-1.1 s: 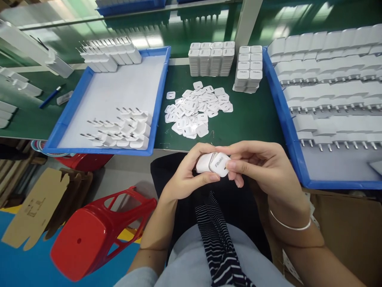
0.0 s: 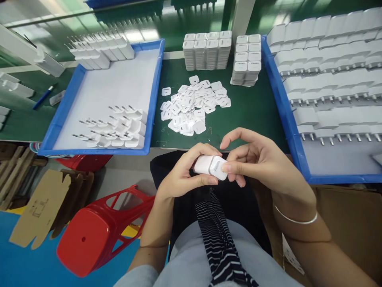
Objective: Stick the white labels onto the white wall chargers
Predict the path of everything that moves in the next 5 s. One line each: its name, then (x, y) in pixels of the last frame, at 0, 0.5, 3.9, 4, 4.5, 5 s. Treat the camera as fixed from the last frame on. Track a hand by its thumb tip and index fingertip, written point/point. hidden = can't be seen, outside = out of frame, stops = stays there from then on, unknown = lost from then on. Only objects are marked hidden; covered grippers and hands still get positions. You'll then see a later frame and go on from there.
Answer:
pair of white wall chargers: hidden hidden (380, 147) (377, 146) (199, 142) (165, 147)
left hand: (219, 187)/(219, 161) (218, 186)/(220, 161) (168, 155)/(186, 137) (193, 159)/(211, 141) (207, 139)/(202, 123) (179, 143)/(167, 129)
right hand: (219, 172)/(224, 150) (216, 170)/(233, 147) (355, 145)/outside (357, 145)/outside (194, 156)/(207, 124) (177, 169)/(176, 143)

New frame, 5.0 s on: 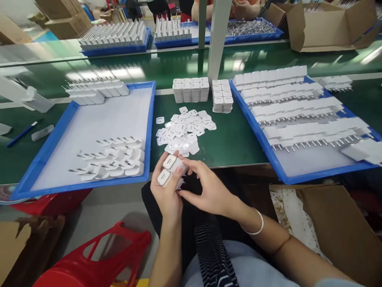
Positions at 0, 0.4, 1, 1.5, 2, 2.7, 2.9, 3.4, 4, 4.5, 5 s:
pair of white wall chargers: (169, 170) (165, 164) (168, 161) (169, 164) (197, 167) (213, 160) (212, 161) (215, 160) (221, 163) stops
white printed label: hidden hidden (208, 125) (210, 127) (211, 141) (229, 144) (227, 143) (236, 152) (231, 156) stops
white printed label: hidden hidden hidden hidden (192, 146) (215, 142) (215, 141) (218, 141) (223, 144) (223, 145) (224, 147)
left hand: (182, 165)/(168, 153) (178, 158)/(163, 149) (183, 158)/(164, 147) (182, 159)/(164, 149) (213, 174)/(203, 152) (229, 165)/(221, 147) (228, 167)/(221, 148) (225, 162)/(223, 144) (229, 165)/(233, 147) (227, 164)/(232, 148) (227, 164)/(233, 150)
right hand: (182, 189)/(179, 164) (209, 124)/(214, 120) (212, 128)/(210, 123) (211, 131)/(211, 125) (208, 145)/(208, 146) (227, 147)/(229, 149) (226, 145)/(228, 145) (234, 154)/(235, 146) (230, 156)/(229, 149) (227, 157)/(229, 148) (227, 158)/(234, 149)

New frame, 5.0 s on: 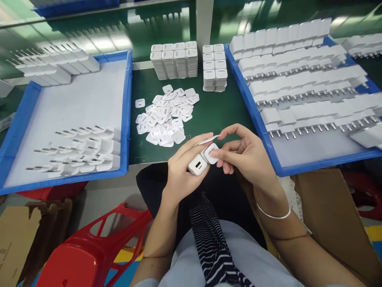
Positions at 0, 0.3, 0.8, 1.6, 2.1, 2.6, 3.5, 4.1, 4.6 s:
pair of white wall chargers: (204, 160) (198, 158) (196, 164) (199, 153) (194, 150) (195, 153) (199, 154) (198, 153) (195, 149)
white printed label: (212, 153) (205, 152) (205, 160) (206, 145) (201, 140) (204, 141) (207, 146) (206, 145) (203, 142)
white printed label: hidden hidden (215, 141) (210, 160) (204, 154) (194, 157) (195, 157) (196, 158) (190, 154)
white printed label: (208, 140) (203, 137) (204, 140) (200, 132) (195, 130) (199, 132) (202, 133) (201, 133) (198, 130)
left hand: (212, 159)/(217, 144) (211, 159)/(210, 141) (214, 177)/(210, 149) (214, 156)/(211, 137) (213, 154)/(207, 135) (212, 156)/(208, 137) (213, 154)/(210, 139) (212, 154)/(210, 139) (210, 151)/(209, 136)
right hand: (208, 154)/(221, 141) (202, 156)/(216, 141) (217, 140)/(221, 140) (209, 163)/(213, 165) (204, 155)/(204, 151) (193, 159)/(195, 154) (193, 160)/(205, 148) (193, 160)/(210, 147) (194, 151)/(208, 145)

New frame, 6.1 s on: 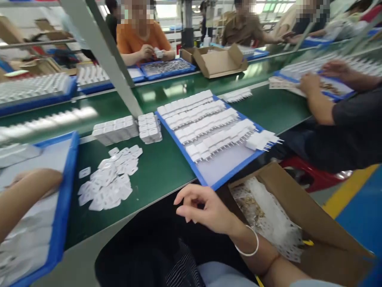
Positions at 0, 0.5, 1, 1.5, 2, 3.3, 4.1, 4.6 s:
pair of white wall chargers: (257, 141) (254, 138) (213, 162) (117, 214) (131, 238) (114, 243) (126, 244) (130, 244)
white printed label: hidden hidden (153, 186) (141, 179) (155, 211) (159, 193) (149, 226) (155, 226)
right hand: (178, 208)/(179, 203) (246, 143)/(257, 135) (210, 172)/(231, 149) (156, 220)/(155, 191) (150, 214)/(160, 202) (161, 198)/(156, 188) (151, 228)/(147, 216) (150, 234)/(167, 199)

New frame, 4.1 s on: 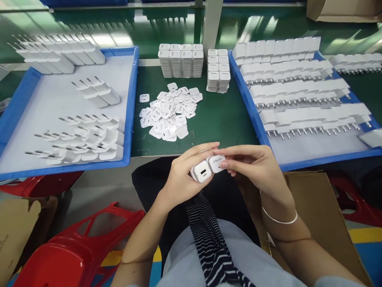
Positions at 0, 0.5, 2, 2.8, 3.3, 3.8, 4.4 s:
pair of white wall chargers: (208, 168) (211, 171) (195, 166) (204, 163) (205, 165) (207, 168) (213, 166)
white printed label: (217, 163) (219, 166) (201, 164) (212, 160) hidden hidden (221, 156)
white printed label: hidden hidden (204, 150) (216, 146) (212, 162) (210, 167) (212, 168)
left hand: (214, 171)/(224, 153) (217, 174)/(227, 158) (198, 181)/(213, 157) (218, 175)/(219, 155) (220, 168)/(223, 149) (225, 170)/(226, 152) (222, 169)/(230, 152)
right hand: (218, 166)/(217, 154) (220, 171)/(232, 148) (213, 156)/(213, 150) (220, 148)/(215, 141) (217, 162)/(218, 152) (211, 171)/(214, 160) (213, 168)/(228, 153)

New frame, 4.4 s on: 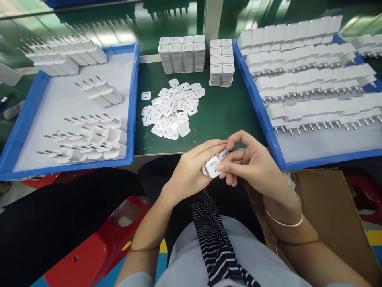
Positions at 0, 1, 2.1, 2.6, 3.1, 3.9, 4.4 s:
pair of white wall chargers: (214, 164) (206, 154) (194, 156) hidden hidden hidden hidden
white printed label: (223, 155) (214, 151) (202, 152) hidden hidden hidden hidden
white printed label: (213, 167) (199, 157) (187, 159) hidden hidden hidden hidden
left hand: (224, 167)/(232, 150) (220, 162)/(222, 145) (207, 164)/(210, 146) (99, 123)/(95, 110) (106, 104)/(103, 102) (66, 145)/(69, 132) (87, 129)/(84, 127)
right hand: (213, 167)/(230, 151) (212, 155)/(226, 150) (187, 164)/(206, 149) (215, 127)/(207, 135) (215, 128)/(207, 135) (213, 139)/(208, 141) (211, 139)/(208, 142)

